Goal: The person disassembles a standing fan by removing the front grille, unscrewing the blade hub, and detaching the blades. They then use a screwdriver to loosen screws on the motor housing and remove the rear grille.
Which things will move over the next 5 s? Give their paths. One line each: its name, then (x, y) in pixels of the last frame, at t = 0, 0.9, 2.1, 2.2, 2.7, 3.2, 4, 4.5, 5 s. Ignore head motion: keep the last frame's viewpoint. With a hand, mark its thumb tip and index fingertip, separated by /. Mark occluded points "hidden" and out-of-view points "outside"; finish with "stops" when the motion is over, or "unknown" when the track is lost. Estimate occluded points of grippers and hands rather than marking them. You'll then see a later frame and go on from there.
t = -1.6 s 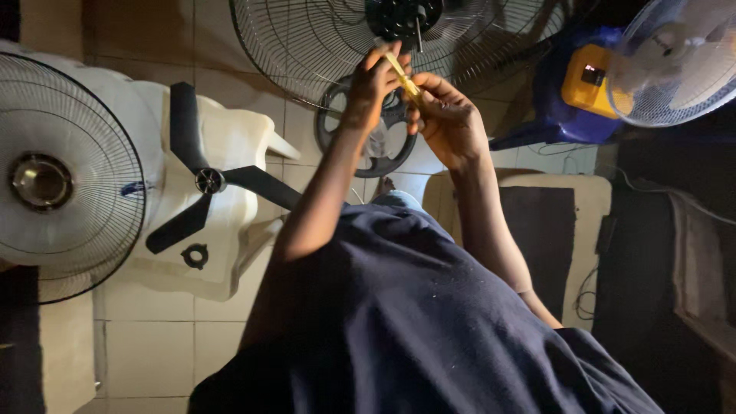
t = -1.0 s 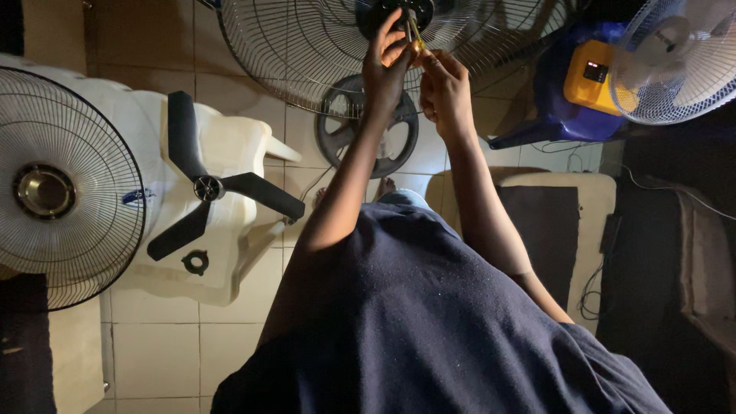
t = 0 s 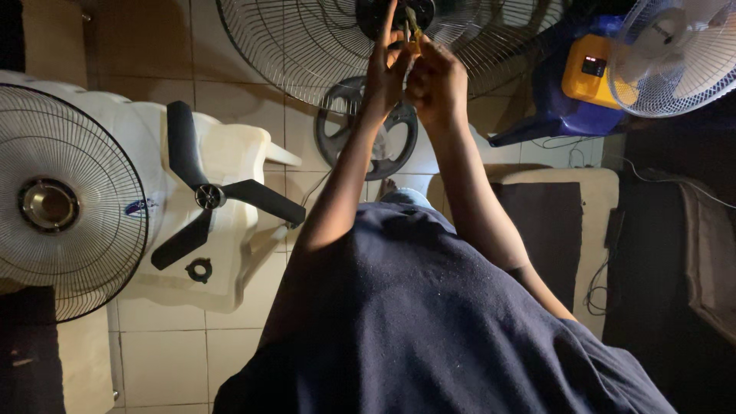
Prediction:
left hand: (413, 49)/(389, 6) (410, 43)/(393, 7) (413, 50)/(396, 10) (410, 51)/(396, 8) (412, 53)/(398, 12) (408, 53)/(394, 17) (392, 7)/(403, 14) stops
right hand: (430, 42)/(420, 52) (421, 40)/(424, 33) (423, 45)/(421, 40) (423, 51)/(428, 34) (424, 51)/(426, 33) (419, 50)/(417, 36) stops

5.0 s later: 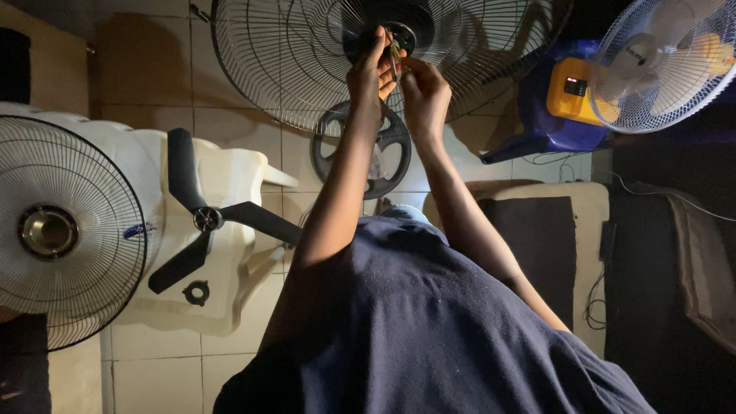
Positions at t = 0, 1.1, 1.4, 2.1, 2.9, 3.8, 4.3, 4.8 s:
yellow screwdriver: (397, 56) (397, 57) (397, 62) (441, 81) (418, 132) (410, 143) stops
black three-blade fan propeller: (208, 219) (208, 219) (208, 219) (208, 219) (200, 220) (201, 217) (196, 214) (191, 211)
left hand: (378, 33)/(389, 40) (380, 29)/(390, 35) (383, 35)/(392, 40) (332, 127)/(339, 124) (202, 228)/(195, 226) (211, 224)/(203, 224) (208, 224)/(200, 213) (200, 217)/(188, 210)
right hand: (408, 74)/(406, 58) (409, 73)/(408, 57) (401, 73)/(406, 62) (443, 85)/(425, 88) (412, 131)/(409, 137) (404, 143)/(402, 146) stops

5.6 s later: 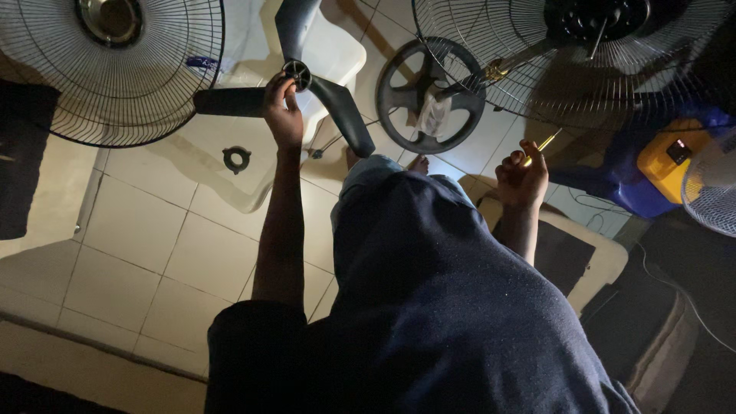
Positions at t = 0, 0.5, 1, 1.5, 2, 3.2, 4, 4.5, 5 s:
yellow screwdriver: (541, 147) (539, 148) (538, 150) (537, 150) (534, 151) (520, 144) (525, 156) (604, 63) (612, 66)
left hand: (290, 86)/(290, 77) (297, 92)/(298, 79) (292, 88)/(292, 81) (294, 88)/(292, 83) (298, 85)/(295, 78) (283, 91)/(281, 87) (279, 85)/(278, 82) (479, 80)/(481, 76) (544, 53)/(552, 30)
right hand: (531, 145)/(525, 144) (530, 144)/(525, 143) (528, 146)/(523, 146) (527, 145)/(522, 146) (526, 148)/(518, 147) (511, 143)/(506, 143) (515, 153)/(510, 153) (594, 65)/(578, 80) (589, 68)/(592, 65)

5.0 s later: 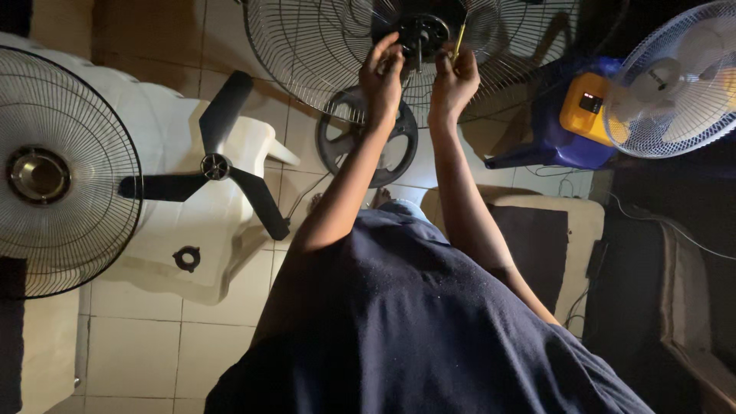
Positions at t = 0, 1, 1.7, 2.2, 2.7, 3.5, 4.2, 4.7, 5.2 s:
yellow screwdriver: (459, 44) (583, 74) (437, 44) (314, 153) (393, 165) (380, 128) (369, 70) (375, 68) (374, 64)
black wire rear fan grille: (414, 37) (421, 34) (208, 145) outside outside outside stops
left hand: (401, 56)/(396, 36) (275, 83)/(279, 75) (138, 273)/(171, 241) (32, 276)/(34, 260) outside (29, 186)/(27, 179) (349, 58)/(356, 65) (362, 59)/(363, 74) (364, 62)/(361, 71)
right hand: (443, 53)/(443, 50) (556, 80)/(563, 74) (394, 72)/(380, 25) (291, 167)/(280, 163) (366, 173)/(360, 163) (388, 139)/(375, 130) (381, 81)/(371, 86) (386, 77)/(368, 78) (384, 77)/(367, 78)

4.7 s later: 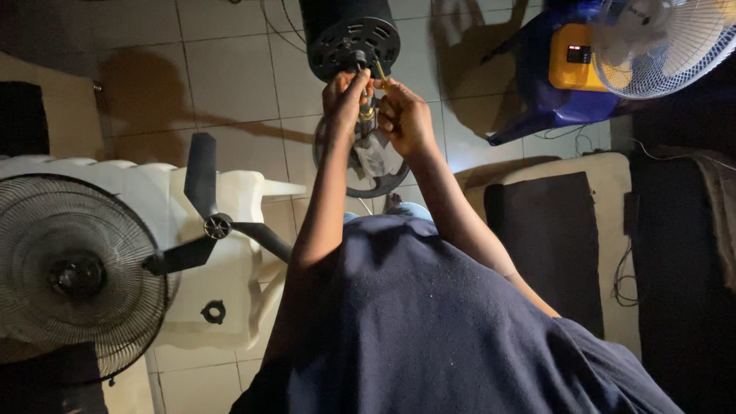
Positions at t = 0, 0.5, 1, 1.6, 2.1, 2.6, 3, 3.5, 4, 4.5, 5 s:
yellow screwdriver: (382, 75) (380, 71) (380, 71) (382, 81) (378, 77) (377, 82) (380, 83) (379, 82) (380, 95) (383, 82) (381, 79)
left hand: (367, 70)/(371, 83) (368, 72)/(368, 81) (368, 81)/(367, 85) (370, 82)/(369, 83) (356, 78)/(372, 63) stops
right hand: (394, 80)/(377, 86) (393, 80)/(376, 86) (391, 81)/(380, 82) (383, 88)/(382, 80) (389, 84)/(384, 79) (381, 98)/(388, 84) (387, 99)/(390, 88) (386, 102)/(389, 89) (397, 98)/(396, 94) (393, 93)/(396, 82) (390, 93)/(396, 81)

